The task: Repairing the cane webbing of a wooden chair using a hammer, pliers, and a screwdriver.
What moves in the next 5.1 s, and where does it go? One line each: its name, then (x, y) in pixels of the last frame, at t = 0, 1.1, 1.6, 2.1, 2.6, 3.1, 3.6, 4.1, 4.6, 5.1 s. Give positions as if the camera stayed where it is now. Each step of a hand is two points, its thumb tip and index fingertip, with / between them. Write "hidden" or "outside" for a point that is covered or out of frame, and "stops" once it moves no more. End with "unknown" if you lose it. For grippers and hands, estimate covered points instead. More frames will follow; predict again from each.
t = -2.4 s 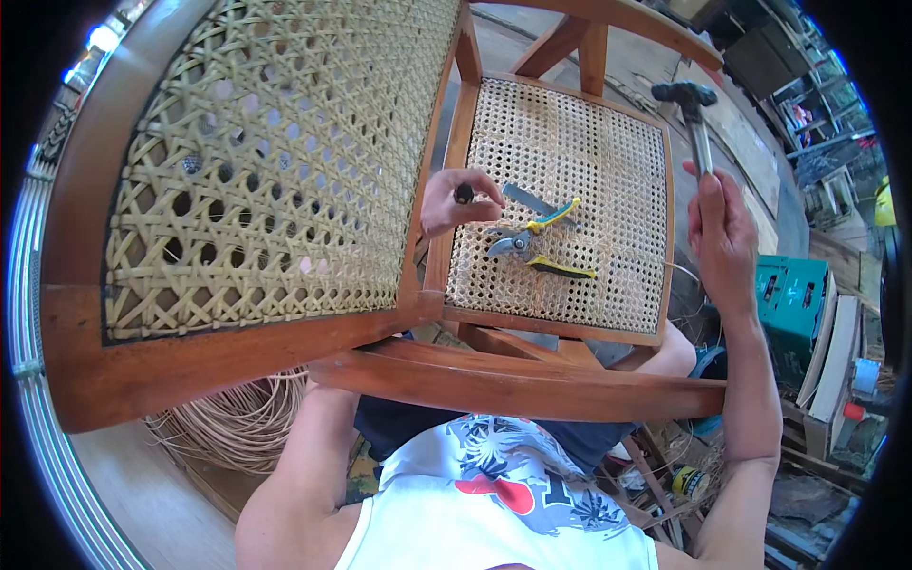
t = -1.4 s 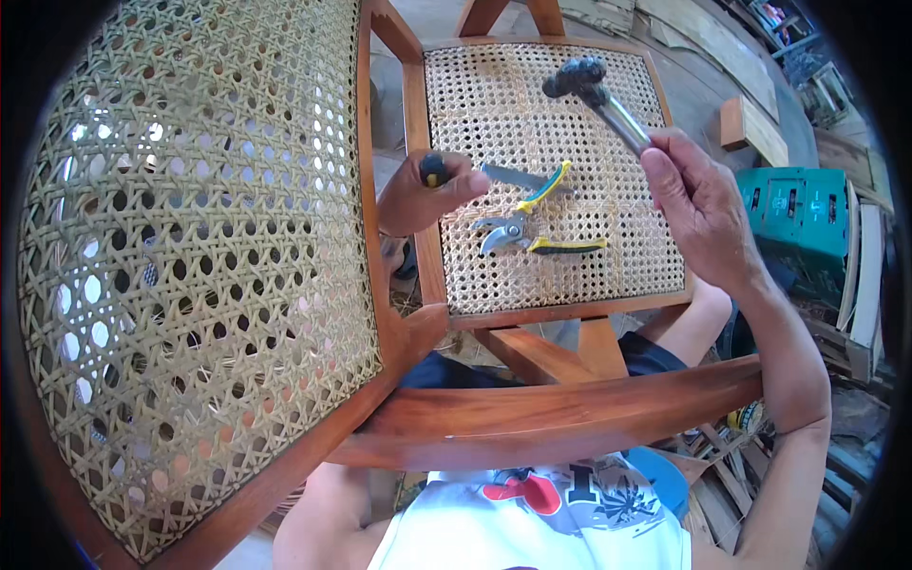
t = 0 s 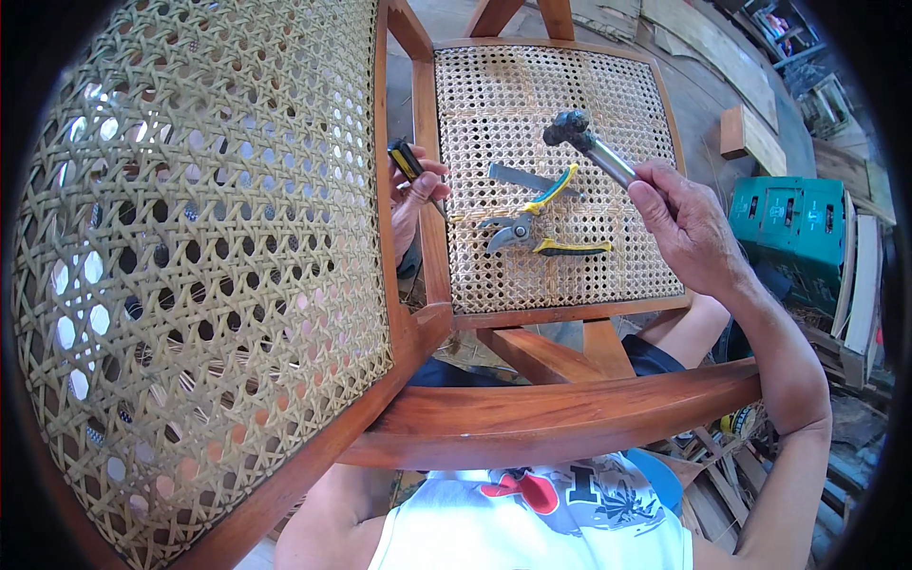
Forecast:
metal-handled hammer: (616, 165) (520, 182) (523, 181) (650, 83) (680, 110) (708, 138) (733, 167) (630, 172) (529, 187) (514, 192)
black and yellow screwdriver: (413, 170) (450, 197) (451, 197) (444, 191) (428, 198) (421, 211) (422, 176) (402, 169) (449, 188) (450, 193)
left hand: (430, 172)/(425, 155) (462, 213)/(467, 187) (462, 218)/(469, 192) (486, 207)/(477, 210) (475, 194)/(448, 220) (462, 199)/(454, 214) (466, 153)/(451, 182) (430, 138)/(422, 181) (481, 179)/(486, 172) (484, 178)/(475, 194)
right hand: (634, 188)/(634, 186) (543, 215)/(529, 178) (539, 211)/(541, 190) (669, 124)/(646, 123) (728, 96)/(694, 122) (722, 92)/(695, 126) (724, 85)/(689, 106) (702, 85)/(678, 110) (561, 212)/(562, 192) (543, 219)/(551, 203)

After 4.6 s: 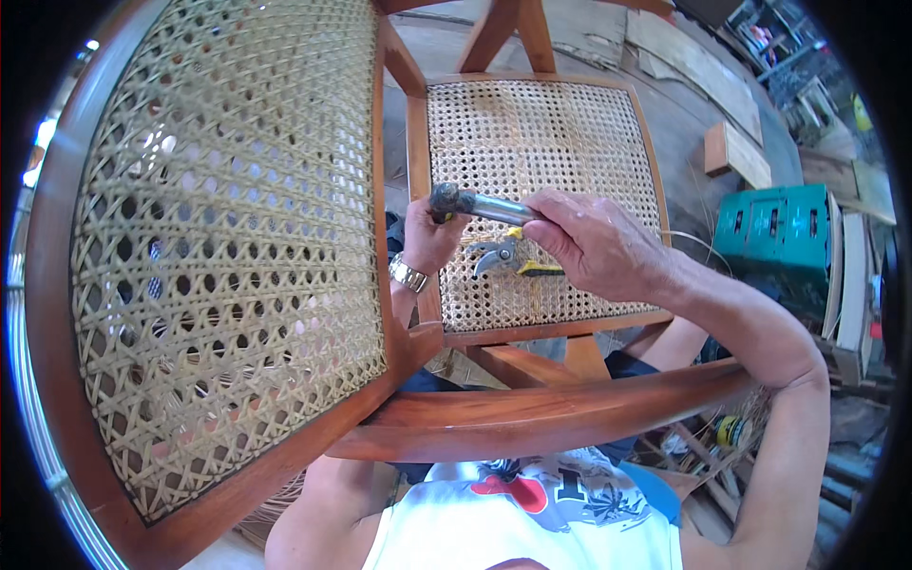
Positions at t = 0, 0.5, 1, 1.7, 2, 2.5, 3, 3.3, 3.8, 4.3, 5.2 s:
metal-handled hammer: (506, 211) (494, 216) (672, 123) (672, 131) (666, 138) (689, 140) (673, 148) (669, 151) (665, 154) (674, 150) (524, 213)
black and yellow screwdriver: (439, 215) (440, 220) (440, 219) (443, 222) (431, 236) (446, 244) (427, 218) (418, 206) (407, 189) (397, 201) (402, 230)
left hand: (468, 206)/(472, 201) (471, 205)/(463, 220) (479, 206)/(453, 228) (485, 228)/(458, 246) (470, 225)/(450, 242) (483, 256)/(443, 257) (419, 188)/(407, 200) (422, 188)/(407, 201) (432, 189)/(411, 200) (423, 199)/(411, 208) (433, 230)/(429, 232)
right hand: (533, 232)/(535, 214) (520, 240)/(527, 225) (682, 158)/(680, 155) (685, 153)/(685, 151) (674, 159)/(675, 150) (698, 161)/(695, 151) (685, 165)/(683, 159) (681, 168)/(682, 164) (678, 170)/(679, 166) (684, 169)/(687, 163) (541, 224)/(530, 212)

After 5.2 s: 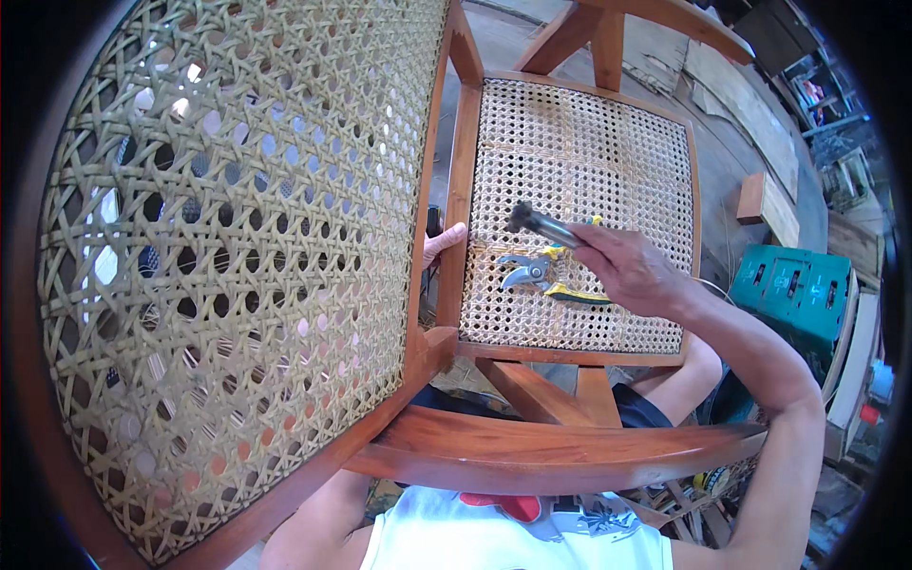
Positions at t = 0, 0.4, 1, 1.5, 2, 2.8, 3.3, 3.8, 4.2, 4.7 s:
wooden armchair with cane webbing: (573, 211) (573, 211) (573, 211) (573, 211) (573, 211) (590, 223) (591, 236) (630, 218) (672, 179) (615, 159)
metal-handled hammer: (567, 237) (523, 239) (540, 230) (644, 168) (664, 186) stops
black and yellow screwdriver: (433, 224) (431, 224) (432, 223) (424, 215) (381, 238) hidden hidden hidden (487, 139) hidden
left hand: (466, 231)/(459, 230) (453, 213)/(446, 230) (452, 213)/(444, 231) (468, 247)/(448, 228) (409, 230)/(398, 229) (359, 349)/(365, 342) (370, 342)/(377, 298) (440, 225)/(448, 237) (481, 85)/(488, 107) (424, 6)/(434, 26)
right hand: (582, 252)/(573, 236) (539, 259)/(531, 232) (553, 249)/(548, 229) (649, 174)/(641, 162) (795, 321)/(775, 307) (766, 488)/(739, 418) (690, 473)/(712, 430) (708, 457)/(740, 421) (731, 372)/(760, 355) (564, 320)/(605, 298)

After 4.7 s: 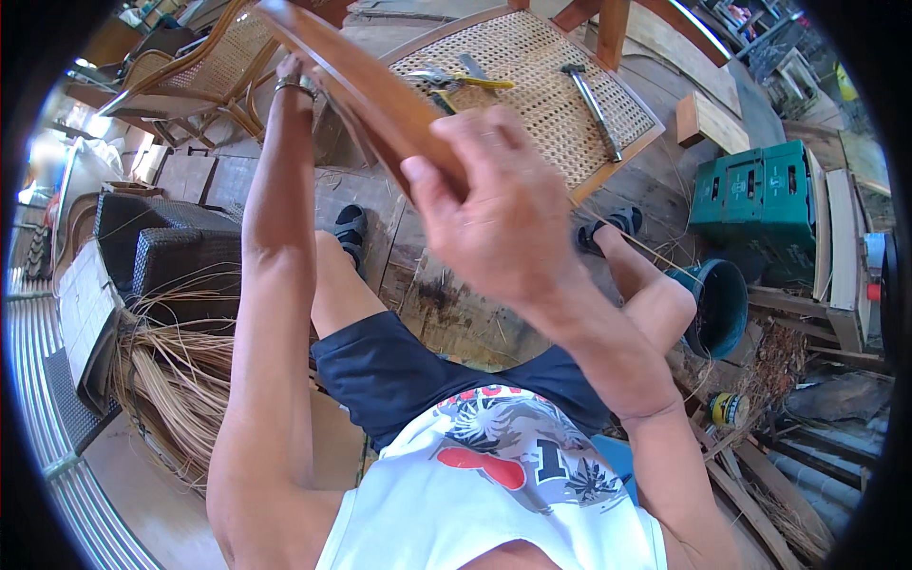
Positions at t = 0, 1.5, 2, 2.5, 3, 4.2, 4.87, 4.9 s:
wooden armchair with cane webbing: (513, 100) (484, 132) (516, 135) (523, 162) (517, 165) (515, 176) stops
black and yellow screwdriver: hidden (342, 165) (384, 102) (385, 122) (329, 127) (480, 253) (456, 306) (457, 306)
yellow and green cutting pliers: (446, 83) (446, 83) (446, 83) (446, 83) (446, 83) (473, 80) (565, 272) (561, 276)
loose cane strand: (641, 245) (641, 245) (641, 245) (641, 245) (641, 245) (496, 223) (477, 288) (478, 287)
left hand: (320, 23)/(332, 37) (350, 144)/(356, 146) (393, 93)/(385, 71) (377, 93)/(386, 107) (348, 119)/(346, 128) (502, 234)/(511, 249) (482, 298)/(483, 299) (481, 299)/(483, 300)
right hand: (424, 167)/(451, 137) (635, 102)/(632, 119) (667, 194)/(653, 204) (660, 237)/(647, 247) (659, 226)/(645, 241) (463, 118)/(491, 85) (571, 303)/(550, 263) (567, 321)/(548, 280)

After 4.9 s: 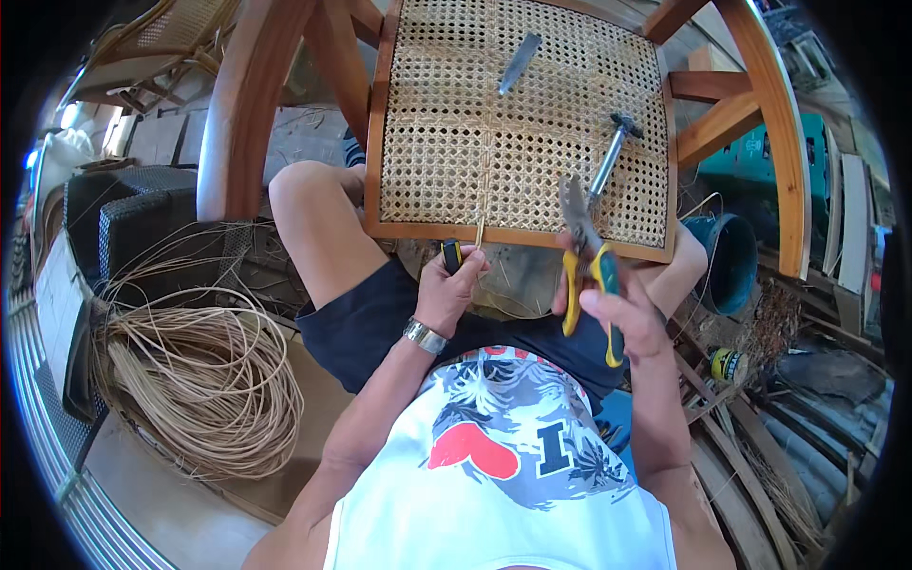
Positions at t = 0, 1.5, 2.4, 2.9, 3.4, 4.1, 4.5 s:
black and yellow screwdriver: (453, 261) (456, 255) (458, 297) (391, 226) (411, 233) (401, 234) (411, 236)
yellow and green cutting pliers: (586, 249) (501, 263) (560, 237) (487, 266) (448, 273) (435, 278) (443, 271)
loose cane strand: (479, 248) (490, 245) (505, 300) hidden hidden hidden hidden
left hand: (481, 254)/(483, 253) (485, 247)/(488, 249) (487, 295)/(494, 280) (417, 219)/(423, 221) (436, 236)/(444, 232) (428, 235)/(436, 230) (438, 240)/(447, 234)
right hand: (586, 295)/(562, 240) (516, 303)/(515, 284) (596, 296)/(560, 254) (492, 286)/(485, 289) (483, 287)/(472, 299) (486, 279)/(468, 287) (494, 270)/(476, 279)

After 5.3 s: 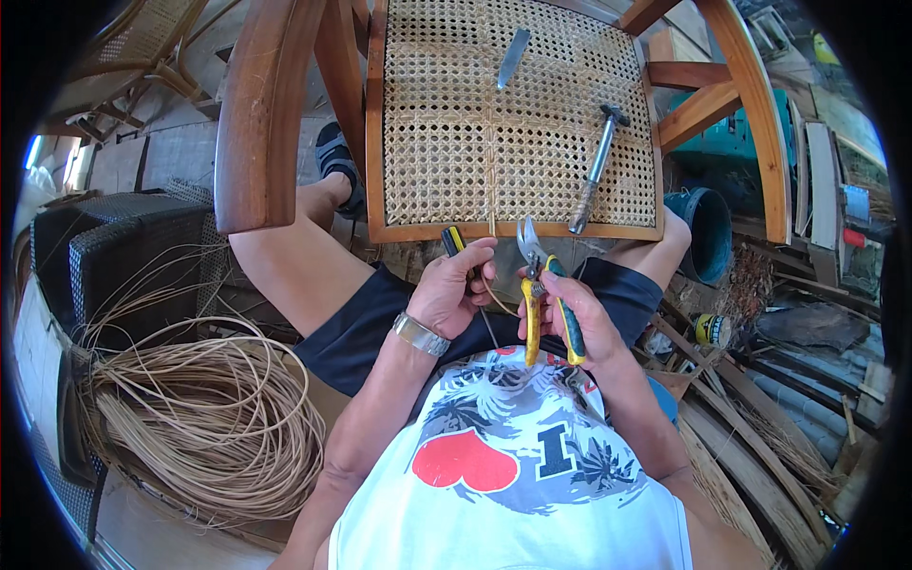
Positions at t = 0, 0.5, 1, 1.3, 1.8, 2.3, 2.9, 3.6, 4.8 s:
black and yellow screwdriver: (459, 251) (460, 244) (462, 236) (467, 229) (470, 232) (474, 236) (465, 237) (469, 238) (452, 233)
yellow and green cutting pliers: (539, 276) (524, 275) (520, 277) (518, 279) (513, 280) (511, 279) (508, 277) (507, 274) (522, 284)
left hand: (488, 249)/(497, 240) (493, 243)/(503, 234) (488, 234)/(501, 232) (496, 237)/(501, 234) (490, 247)/(502, 228) (486, 251)/(495, 240) (482, 247)/(490, 236) (486, 248)/(493, 239) (477, 240)/(483, 226)
right hand: (549, 271)/(519, 278) (532, 274)/(512, 282) (531, 276)/(507, 289) (532, 273)/(504, 292) (522, 272)/(502, 293) (520, 273)/(501, 294) (513, 271)/(499, 293) (511, 269)/(495, 289) (535, 276)/(508, 296)

